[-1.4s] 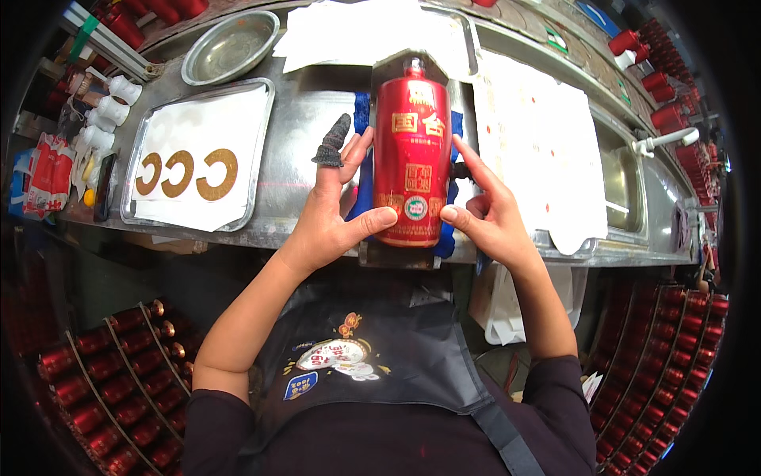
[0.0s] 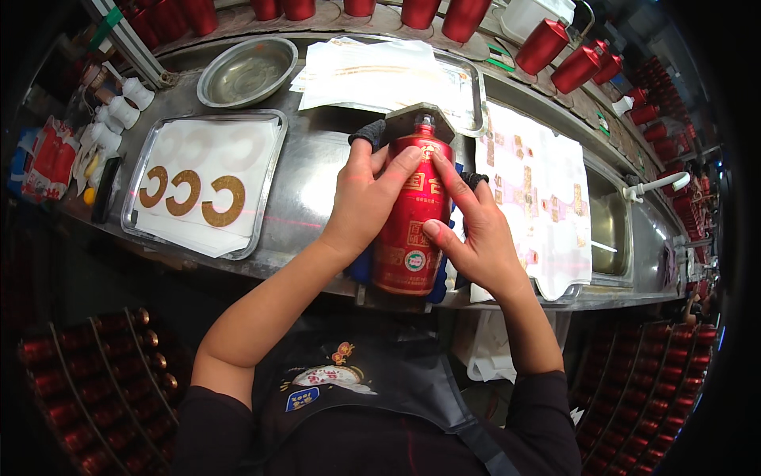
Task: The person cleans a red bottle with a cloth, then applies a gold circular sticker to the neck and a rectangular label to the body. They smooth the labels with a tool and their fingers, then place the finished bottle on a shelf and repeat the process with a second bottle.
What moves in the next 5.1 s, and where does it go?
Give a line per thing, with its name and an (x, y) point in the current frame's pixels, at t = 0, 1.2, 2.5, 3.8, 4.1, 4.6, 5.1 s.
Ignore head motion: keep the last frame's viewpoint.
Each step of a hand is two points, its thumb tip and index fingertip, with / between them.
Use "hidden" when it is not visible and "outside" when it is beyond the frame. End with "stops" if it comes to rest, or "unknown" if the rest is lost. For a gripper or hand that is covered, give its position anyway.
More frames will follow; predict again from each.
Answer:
blue plastic scraper: hidden (498, 227) (478, 182) (409, 222) (388, 301) (432, 114) (422, 230)
left hand: (413, 149)/(396, 143) (398, 195)/(378, 174) (410, 258)/(369, 188) (346, 247)/(344, 205) (332, 263)/(330, 214) (384, 291)/(373, 198) (410, 295)/(376, 196)
right hand: (425, 229)/(444, 157) (515, 159)/(489, 162) (473, 169)/(483, 158) (412, 256)/(411, 252) (391, 323)/(370, 318) (425, 115)/(429, 108) (429, 252)/(422, 245)

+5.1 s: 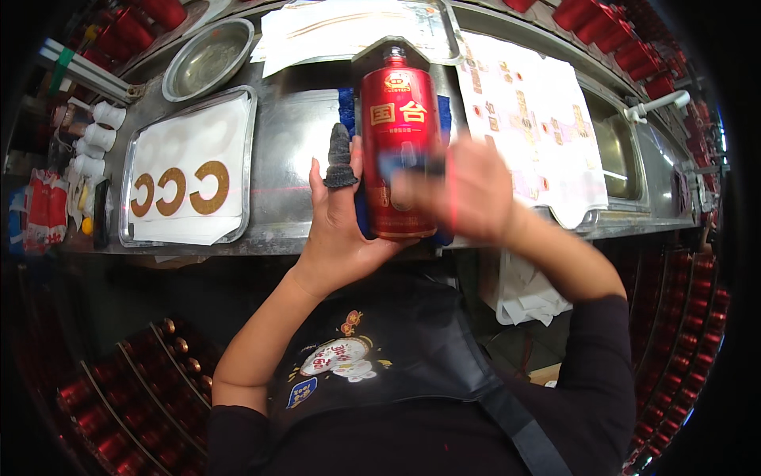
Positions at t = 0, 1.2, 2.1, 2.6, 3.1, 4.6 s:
blue plastic scraper: (407, 165) (455, 173) (408, 242) (470, 206) (375, 243) (407, 248)
left hand: (413, 241)/(354, 143) (412, 228)/(360, 147) (417, 225)/(386, 132) (412, 237)/(385, 192) (387, 243)/(309, 177) (403, 231)/(364, 149)
right hand: (421, 189)/(408, 181) (448, 159)/(460, 152) (401, 236)/(402, 220) (458, 202)/(471, 187) (393, 264)/(380, 256) (424, 228)/(417, 226)

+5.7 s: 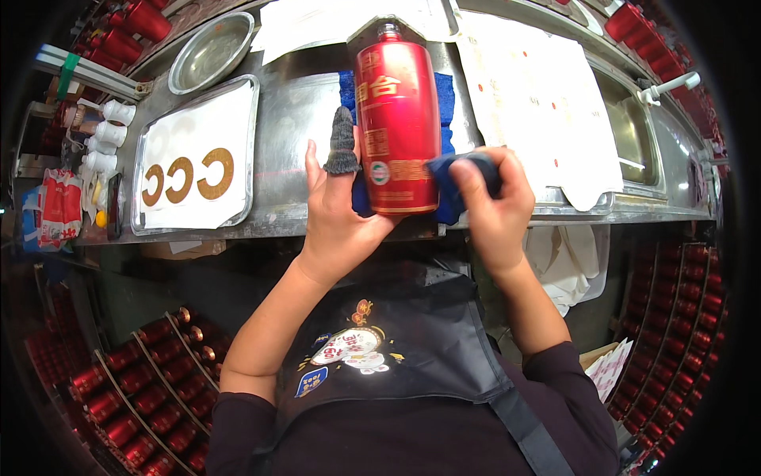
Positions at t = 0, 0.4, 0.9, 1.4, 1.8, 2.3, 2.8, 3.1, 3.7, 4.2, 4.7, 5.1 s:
red bottle with gold labels: (396, 123) (403, 127) (393, 125) (393, 125) (425, 124) (286, 214) (212, 382) (247, 375) (245, 373) hidden hidden hidden
blue plastic scraper: (461, 174) (441, 226) (431, 155) (433, 88) hidden hidden hidden hidden (336, 66) (453, 179) (497, 237) (485, 233)
left hand: (404, 206)/(363, 128) (402, 213)/(382, 138) (396, 238)/(370, 207) (321, 100)/(341, 102) (403, 21)/(381, 40) (181, 155)/(195, 137) (207, 382)/(207, 388) (243, 381)/(244, 384) (238, 379)/(243, 384) (121, 242)/(121, 237) outside outside
right hand: (457, 168)/(468, 163) (434, 233)/(436, 215) (419, 155)/(431, 140) (420, 89)/(431, 77) (483, 196)/(492, 152) (388, 276)/(344, 186) (214, 219)/(167, 189) (226, 75)/(217, 33) (267, 42)/(245, 21) (402, 183)/(398, 126) (506, 194)/(521, 166) (486, 188)/(499, 158)

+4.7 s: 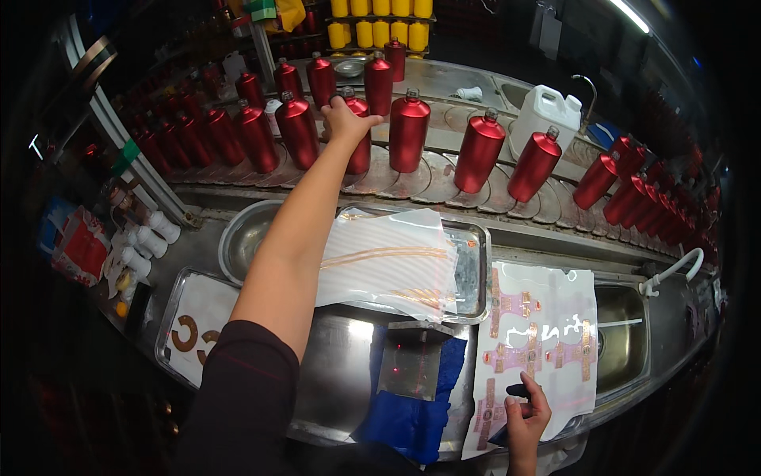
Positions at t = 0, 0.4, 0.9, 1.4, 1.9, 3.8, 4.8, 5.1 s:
blue plastic scraper: (501, 437) (490, 437) hidden hidden hidden hidden (437, 318) (455, 334)
plain red bottle: (356, 137) (337, 175) (287, 338) (360, 377) (339, 363) stops
gold C-shaped sticker: (248, 362) (248, 362) (248, 362) (248, 362) (248, 362) (249, 226) (368, 237) (401, 264)
left hand: (378, 119)/(337, 105) (293, 129)/(305, 138) (256, 291)/(253, 265) (368, 411)/(346, 314) (271, 375)/(246, 347) (242, 221)/(231, 216) (367, 193)/(353, 180) (395, 236)/(390, 197)
right hand: (509, 402)/(522, 376) (492, 400)/(504, 374) (393, 402)/(401, 352) (362, 403)/(366, 336) (396, 405)/(408, 341) (432, 386)/(439, 346) (409, 248)/(383, 269) (427, 271)/(424, 272)

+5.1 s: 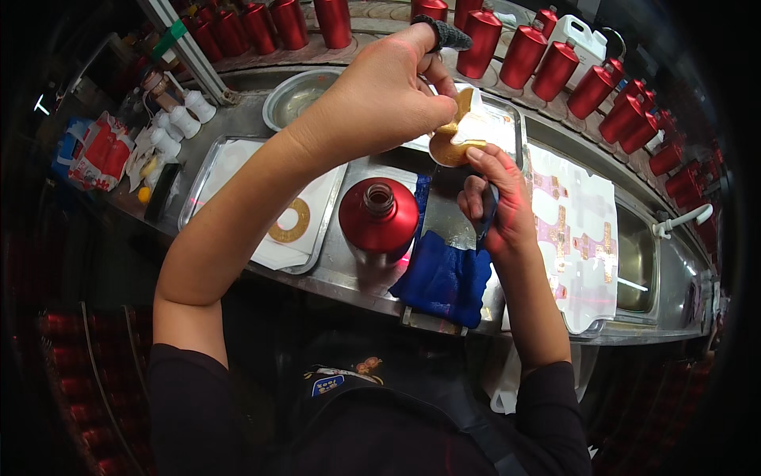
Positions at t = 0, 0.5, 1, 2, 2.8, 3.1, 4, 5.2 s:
blue plastic scraper: (487, 217) (458, 316) (462, 229) hidden (429, 273) (428, 272) (428, 272) (426, 278)
gold C-shaped sticker: (449, 137) (405, 254) (405, 220) (400, 219) (401, 219) (401, 222) (400, 221) (392, 225)
left hand: (450, 108)/(449, 72) (361, 252)/(331, 207) (365, 229)/(339, 223) (375, 231)/(360, 187) (394, 234)/(367, 186) (390, 234)/(366, 185) (372, 217)/(364, 183) (398, 240)/(369, 186)
right hand: (474, 149)/(470, 150) (454, 247)/(460, 201) (436, 178)/(419, 145) (412, 217)/(433, 150) (408, 220)/(426, 153) stops

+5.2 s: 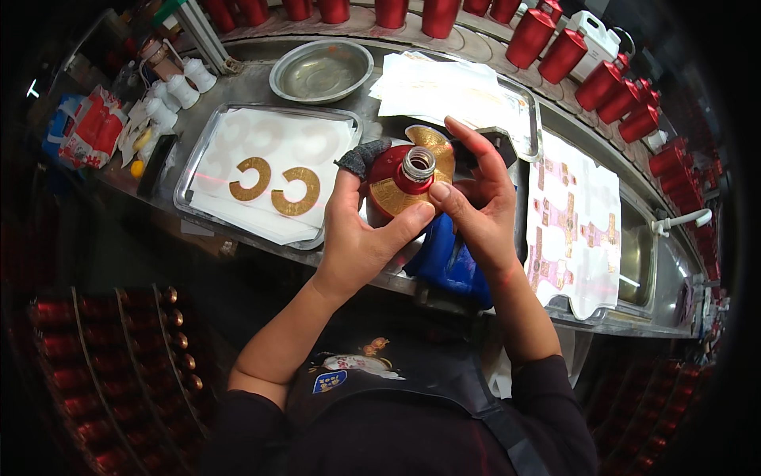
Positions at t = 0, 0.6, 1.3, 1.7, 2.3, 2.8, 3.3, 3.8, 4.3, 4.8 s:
blue plastic scraper: (454, 252) hidden hidden hidden (460, 243) (463, 255) (463, 259) (450, 269) (450, 280) (466, 270)
plain red bottle: (405, 186) (416, 177) (413, 178) (401, 186) (402, 193) (401, 199) stops
gold C-shaped sticker: (420, 194) (431, 182) (429, 172) (412, 182) (411, 193) (408, 202) (407, 208) (411, 214) (417, 208) (418, 208)
left hand: (430, 208)/(397, 152) (416, 219)/(398, 179) (446, 221)/(440, 200) (429, 210)/(387, 145) (415, 237)/(394, 146) (414, 245)/(400, 152) (400, 257)/(412, 155) (410, 217)/(407, 155) stops
right hand: (434, 188)/(452, 124) (443, 173)/(460, 113) (454, 160)/(452, 113) (433, 163)/(432, 108) (437, 175)/(447, 111) (440, 185)/(453, 122) (447, 190)/(462, 131) (426, 201)/(428, 164) (421, 222)/(430, 173) (441, 203)/(428, 172)

